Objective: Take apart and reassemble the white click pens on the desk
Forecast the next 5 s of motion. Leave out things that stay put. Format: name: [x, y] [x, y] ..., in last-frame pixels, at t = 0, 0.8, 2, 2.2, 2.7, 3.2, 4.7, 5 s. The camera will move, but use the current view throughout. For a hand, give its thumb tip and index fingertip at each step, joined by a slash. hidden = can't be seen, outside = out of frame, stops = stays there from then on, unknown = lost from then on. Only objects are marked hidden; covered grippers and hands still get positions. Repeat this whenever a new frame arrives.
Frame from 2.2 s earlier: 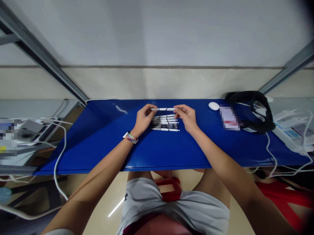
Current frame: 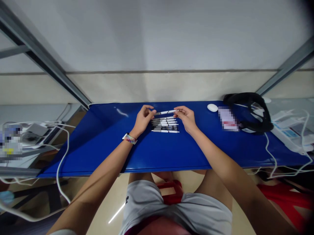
white click pen: [166, 112] [166, 110] [173, 109] [173, 108] [174, 108] [174, 109] [163, 113] [163, 114]
left hand: [156, 110]/[155, 111] [153, 107]/[153, 118] [149, 105]/[151, 113] [149, 104]/[150, 112] [148, 104]/[150, 113] [147, 104]/[149, 115] [150, 105]/[150, 121] [150, 105]/[149, 120]
right hand: [175, 110]/[175, 109] [176, 110]/[176, 108] [185, 108]/[183, 107] [185, 108]/[183, 107] [186, 108]/[184, 107] [186, 108]/[185, 108] [173, 114]/[173, 111] [172, 114]/[172, 112]

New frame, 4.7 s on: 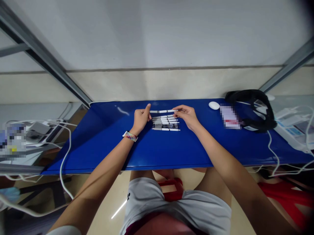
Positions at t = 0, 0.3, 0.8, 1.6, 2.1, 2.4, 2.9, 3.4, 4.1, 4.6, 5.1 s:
left hand: [151, 103]/[151, 119] [150, 103]/[150, 118] [156, 109]/[155, 108] [158, 111]/[157, 104] [159, 113]/[157, 104] [159, 112]/[158, 107] [157, 110]/[156, 108] [157, 111]/[155, 112] [158, 111]/[157, 110] stops
right hand: [174, 112]/[174, 110] [173, 113]/[173, 111] [175, 109]/[176, 109] [176, 109]/[176, 108] [176, 109]/[176, 108] [176, 108]/[176, 108] [176, 109]/[176, 108] [177, 109]/[177, 107] [180, 108]/[175, 106] [182, 105]/[178, 104] [183, 106]/[180, 104]

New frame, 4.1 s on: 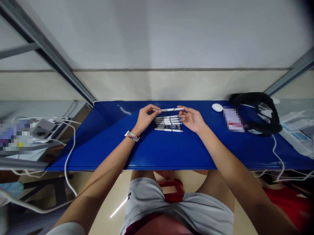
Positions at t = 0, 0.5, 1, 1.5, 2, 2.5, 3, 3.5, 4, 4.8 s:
right hand: [183, 109]/[179, 107] [185, 106]/[181, 105] [186, 107]/[183, 105] [187, 105]/[182, 103] [184, 107]/[184, 104] stops

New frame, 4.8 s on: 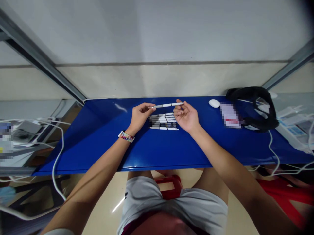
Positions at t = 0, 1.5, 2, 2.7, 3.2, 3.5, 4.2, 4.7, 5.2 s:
white click pen: [167, 105] [166, 105] [166, 104] [167, 105] [165, 105] [164, 109] [163, 112] stops
left hand: [157, 109]/[155, 106] [156, 107]/[155, 106] [156, 108]/[154, 105] [156, 108]/[155, 106] [155, 107]/[154, 105] [152, 109]/[154, 108] [151, 112]/[153, 114] [153, 107]/[155, 106] [153, 109]/[157, 111]
right hand: [181, 101]/[180, 101] [180, 101]/[179, 100] [180, 102]/[180, 100] [180, 102]/[180, 100] [176, 104]/[177, 102] [173, 110]/[170, 107] [172, 112]/[169, 111] [171, 107]/[167, 106] [169, 110]/[166, 111]

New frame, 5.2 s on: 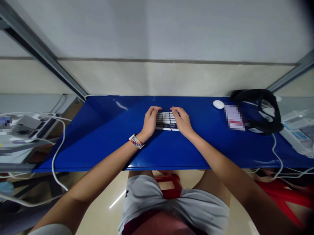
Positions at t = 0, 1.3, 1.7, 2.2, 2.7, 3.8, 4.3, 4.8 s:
white click pen: [167, 129] [167, 130] [164, 130] [165, 130] [164, 132] [168, 109] stops
left hand: [157, 108]/[161, 111] [154, 108]/[159, 111] [148, 105]/[154, 108] [149, 105]/[154, 109] [149, 105]/[154, 109] [162, 110]/[163, 108] stops
right hand: [173, 110]/[169, 110] [172, 112]/[169, 113] [165, 128]/[166, 130] [166, 133]/[166, 132] [167, 133]/[168, 133] [179, 106]/[177, 108] [179, 107]/[179, 108] [180, 107]/[181, 107]

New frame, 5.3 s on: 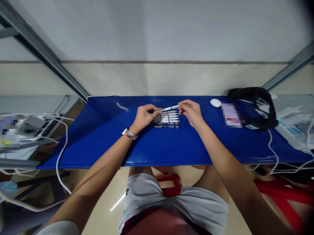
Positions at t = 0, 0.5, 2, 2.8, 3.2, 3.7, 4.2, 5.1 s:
white click pen: [168, 109] [166, 107] [172, 104] [176, 104] stops
left hand: [162, 113]/[161, 112] [154, 100]/[156, 107] [154, 105]/[152, 103] [152, 103]/[152, 105] stops
right hand: [178, 105]/[179, 105] [176, 105]/[178, 104] [185, 103]/[184, 102] [189, 103]/[188, 102] stops

